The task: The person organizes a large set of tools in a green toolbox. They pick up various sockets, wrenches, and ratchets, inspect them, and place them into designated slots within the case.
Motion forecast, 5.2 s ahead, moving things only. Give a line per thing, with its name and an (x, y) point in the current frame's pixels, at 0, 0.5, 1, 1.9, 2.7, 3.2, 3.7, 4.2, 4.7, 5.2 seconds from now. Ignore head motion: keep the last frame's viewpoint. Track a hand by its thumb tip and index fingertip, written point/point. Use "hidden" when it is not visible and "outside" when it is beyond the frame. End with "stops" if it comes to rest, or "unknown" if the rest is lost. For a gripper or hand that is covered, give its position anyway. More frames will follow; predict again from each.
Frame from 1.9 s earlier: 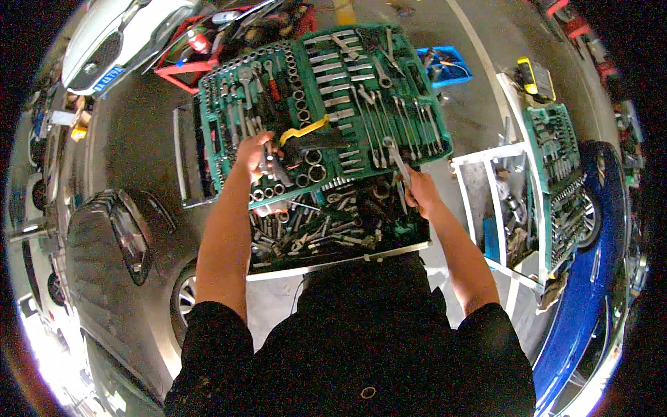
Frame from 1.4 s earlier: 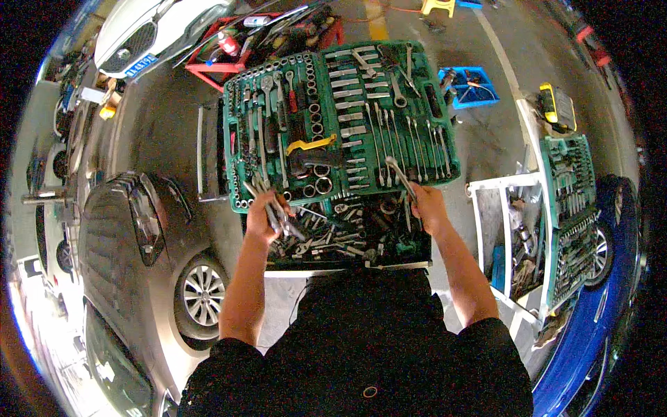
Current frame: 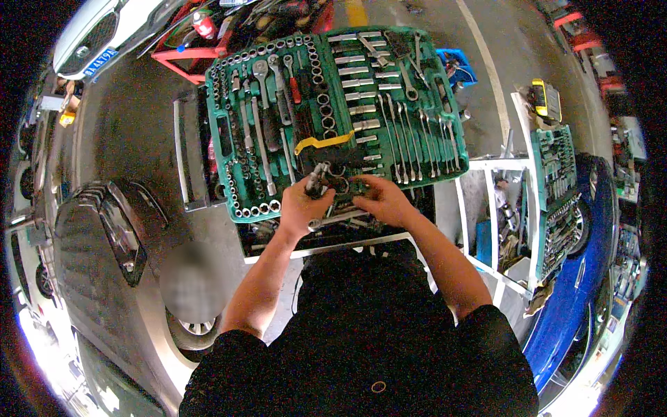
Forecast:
bunch of metal ratchets and wrenches: (316, 181) (339, 189) (325, 185) (271, 189) stops
silver combination wrench: (339, 216) (401, 189) (468, 157) (467, 141) (447, 146) stops
left hand: (331, 193)/(324, 191) (340, 199)/(335, 186) (328, 196)/(321, 187) (270, 167)/(273, 170) (279, 168)/(280, 169) stops
right hand: (354, 202)/(352, 182) (401, 210)/(393, 210) (430, 182)/(423, 171) (430, 153)/(431, 147) (397, 175)/(400, 169) (397, 174)/(394, 166) (398, 175)/(399, 168) (397, 178)/(400, 167) (393, 182)/(401, 174) (398, 184)/(410, 183)

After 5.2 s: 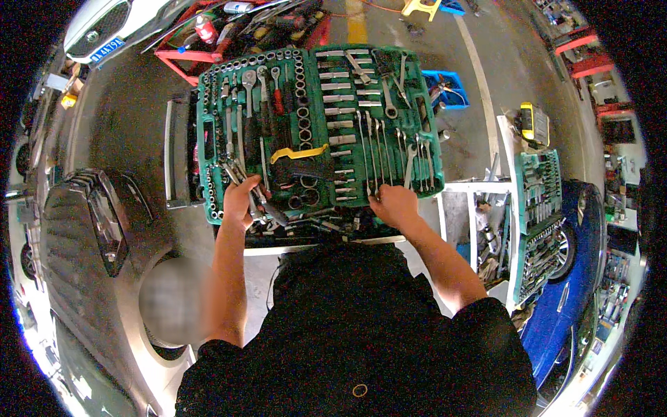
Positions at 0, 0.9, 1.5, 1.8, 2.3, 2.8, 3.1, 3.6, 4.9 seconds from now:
long silver combination wrench: (373, 153) (379, 149) (377, 145) (376, 143) (374, 142) (404, 168) (405, 159) (398, 136) (392, 142)
right hand: (372, 200)/(385, 200) (364, 185)/(374, 188) (349, 159)/(351, 157) (342, 161)/(349, 153) (344, 163)/(357, 154) (375, 154)/(389, 151) (392, 143)/(404, 141) (367, 124)/(376, 129) (398, 167)/(411, 165)

